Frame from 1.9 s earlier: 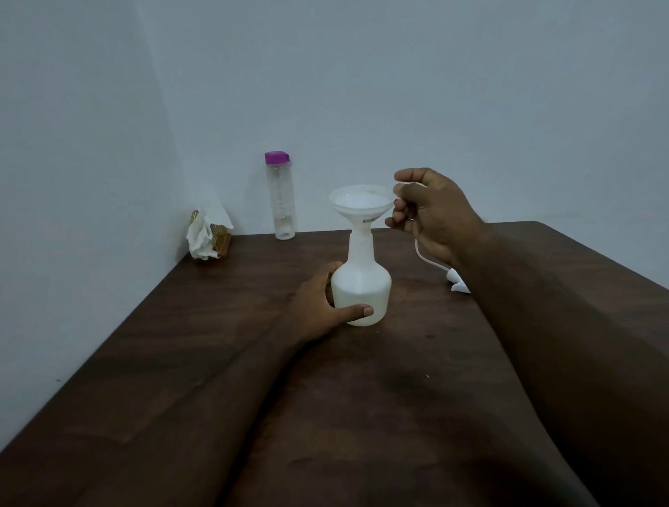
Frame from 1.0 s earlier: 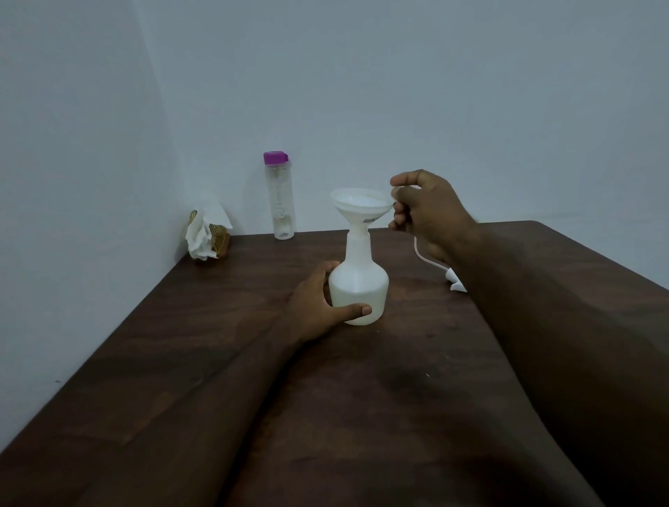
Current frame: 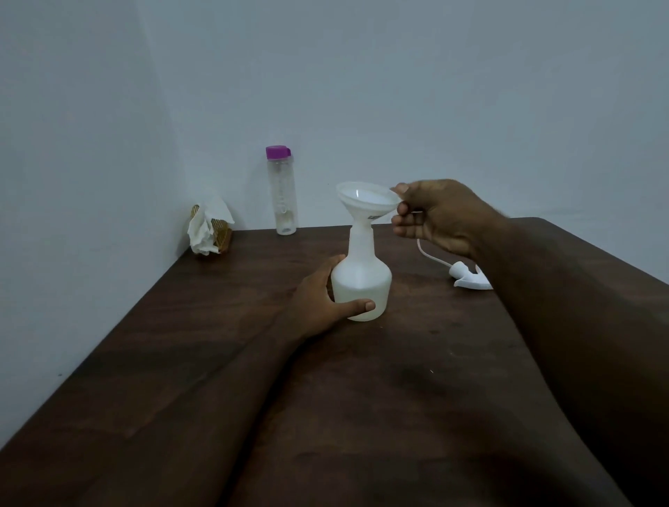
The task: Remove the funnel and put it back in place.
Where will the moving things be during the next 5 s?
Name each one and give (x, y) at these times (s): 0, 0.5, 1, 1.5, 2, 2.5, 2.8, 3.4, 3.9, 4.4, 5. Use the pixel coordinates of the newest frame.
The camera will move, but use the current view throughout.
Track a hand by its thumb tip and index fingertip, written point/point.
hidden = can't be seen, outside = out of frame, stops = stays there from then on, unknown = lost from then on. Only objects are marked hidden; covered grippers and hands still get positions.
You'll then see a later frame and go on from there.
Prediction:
white plastic funnel: (367, 202) (381, 182) (370, 190) (377, 173) (360, 201) (365, 193) (366, 193) (367, 181) (387, 173) (377, 193) (393, 170)
left hand: (374, 302)/(351, 258) (373, 301)/(348, 255) (374, 300)/(347, 254) (373, 301)/(347, 255) (374, 302)/(349, 255) (371, 302)/(348, 256) (371, 303)/(349, 255) (370, 301)/(347, 255) (371, 300)/(346, 254) (370, 301)/(347, 254) (346, 263)/(327, 246)
right hand: (398, 187)/(393, 193) (415, 165)/(424, 179) (404, 177)/(410, 192) (412, 167)/(418, 184) (394, 182)/(399, 201) (396, 184)/(403, 202) (398, 180)/(406, 198) (404, 164)/(408, 184) (418, 176)/(424, 193) (410, 187)/(415, 204) (427, 172)/(420, 192)

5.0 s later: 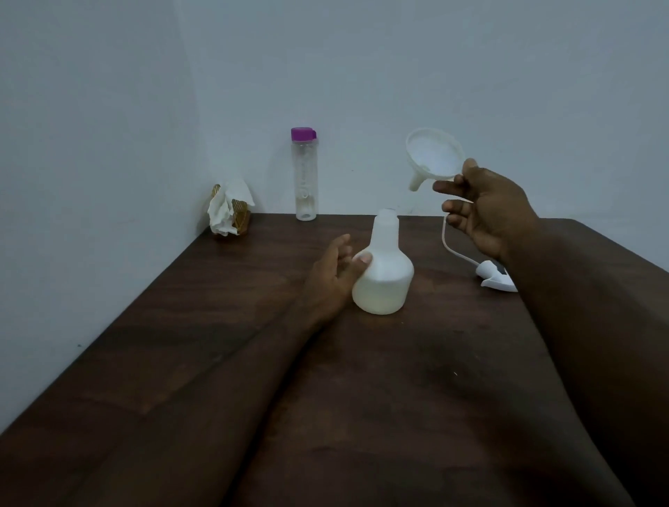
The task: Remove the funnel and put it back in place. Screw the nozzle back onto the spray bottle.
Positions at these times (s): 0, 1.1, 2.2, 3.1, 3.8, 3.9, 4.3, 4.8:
white plastic funnel: (433, 157) (351, 211) stops
white trigger spray nozzle with tube: (495, 278) (495, 278) (495, 278) (481, 272) (509, 199) (519, 189) (567, 211) (551, 250)
left hand: (370, 254)/(350, 235) (341, 256)/(338, 267) (336, 246)/(340, 256) (399, 273)/(389, 291) (348, 246)/(350, 256) (346, 246)/(349, 254) (359, 256)/(351, 244) (369, 260)/(355, 240)
right hand: (466, 161)/(456, 183) (374, 224)/(370, 220) (413, 246)/(407, 241) (476, 265)/(464, 260) (514, 152)/(480, 186) (529, 138)/(490, 171) (566, 165)/(540, 194) (540, 213)/(522, 235)

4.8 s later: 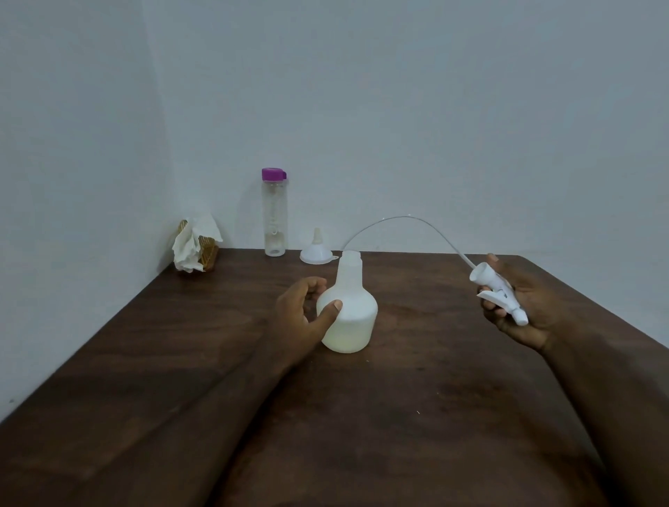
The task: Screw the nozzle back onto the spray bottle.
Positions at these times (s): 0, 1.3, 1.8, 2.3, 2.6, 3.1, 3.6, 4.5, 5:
white trigger spray nozzle with tube: (498, 292) (507, 301) (484, 302) (417, 205) (369, 228) (367, 232) (371, 232) (372, 230) (377, 229)
translucent white spray bottle: (348, 310) (349, 309) (349, 309) (350, 310) (350, 310) (349, 311) (351, 313) (362, 317) (373, 316)
left hand: (337, 299)/(323, 278) (337, 301)/(324, 284) (338, 302)/(319, 273) (340, 302)/(332, 274) (341, 303)/(330, 272) (341, 301)/(332, 275) (353, 304)/(331, 280) (338, 295)/(327, 285) (367, 316)/(353, 297)
right hand: (489, 255)/(475, 275) (501, 264)/(482, 283) (475, 260)/(466, 280) (402, 214)/(402, 198) (358, 246)/(352, 228) (372, 235)/(353, 237) (351, 313)/(363, 269) (352, 327)/(355, 296) (395, 328)/(384, 293)

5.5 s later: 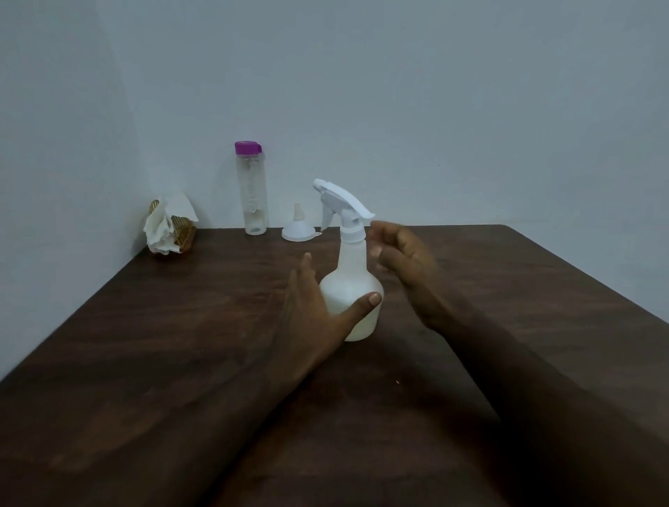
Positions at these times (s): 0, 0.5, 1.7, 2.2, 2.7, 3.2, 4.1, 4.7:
left hand: (378, 293)/(309, 248) (378, 252)/(317, 203) (375, 264)/(325, 221) (369, 266)/(323, 221) (372, 263)/(322, 224) (370, 266)/(319, 224) (372, 258)/(319, 224) (366, 262)/(319, 227)
right hand: (370, 258)/(366, 227) (351, 220)/(341, 221) (338, 238)/(350, 230) (342, 239)/(347, 228) (343, 240)/(353, 228) (343, 237)/(353, 224) stops

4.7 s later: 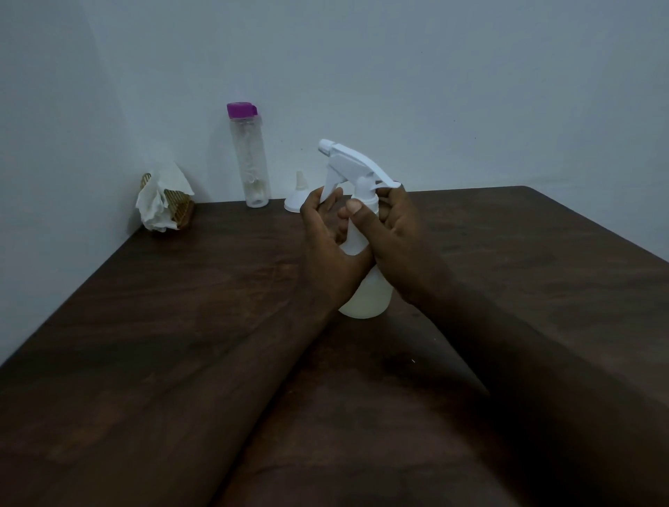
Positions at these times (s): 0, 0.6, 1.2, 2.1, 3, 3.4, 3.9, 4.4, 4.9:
left hand: (376, 232)/(322, 195) (351, 210)/(324, 176) (359, 174)/(346, 183) (359, 234)/(348, 193) (366, 237)/(347, 189) (379, 265)/(357, 212) (384, 287)/(366, 230) (385, 288)/(364, 235) (379, 301)/(369, 242)
right hand: (350, 201)/(355, 190) (358, 205)/(350, 196) (352, 206)/(348, 195) (360, 202)/(345, 194) (363, 195)/(348, 191) (355, 211)/(344, 213) (330, 211)/(335, 224) (346, 199)/(344, 213) (337, 219)/(332, 226)

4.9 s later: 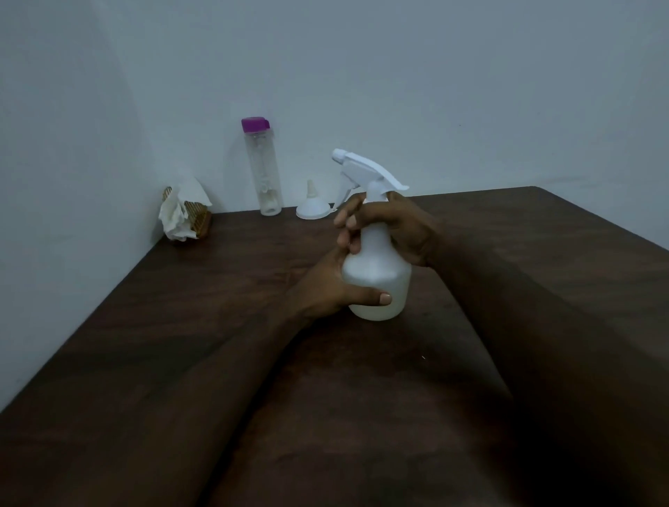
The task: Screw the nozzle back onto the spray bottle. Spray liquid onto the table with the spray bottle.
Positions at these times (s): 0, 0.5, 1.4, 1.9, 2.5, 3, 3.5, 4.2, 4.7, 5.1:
white trigger spray nozzle with tube: (367, 175) (369, 175) (369, 172) (368, 170) (388, 184) (463, 218) (532, 332) (467, 473) (458, 466) (438, 464)
translucent white spray bottle: (376, 274) (376, 273) (374, 272) (373, 271) (383, 296) (443, 399) outside outside outside outside
left hand: (389, 300)/(378, 245) (395, 296)/(376, 242) (396, 298)/(366, 233) (394, 291)/(363, 237) (399, 328)/(375, 266) (476, 461)/(425, 342) outside (281, 342)/(279, 368) (288, 314)/(295, 337) (297, 328)/(301, 347)
right hand: (347, 222)/(342, 229) (357, 211)/(351, 215) (345, 221)/(355, 233) (348, 228)/(353, 226) (364, 238)/(376, 254) (412, 300)/(427, 293) (444, 416)/(455, 374) outside outside outside

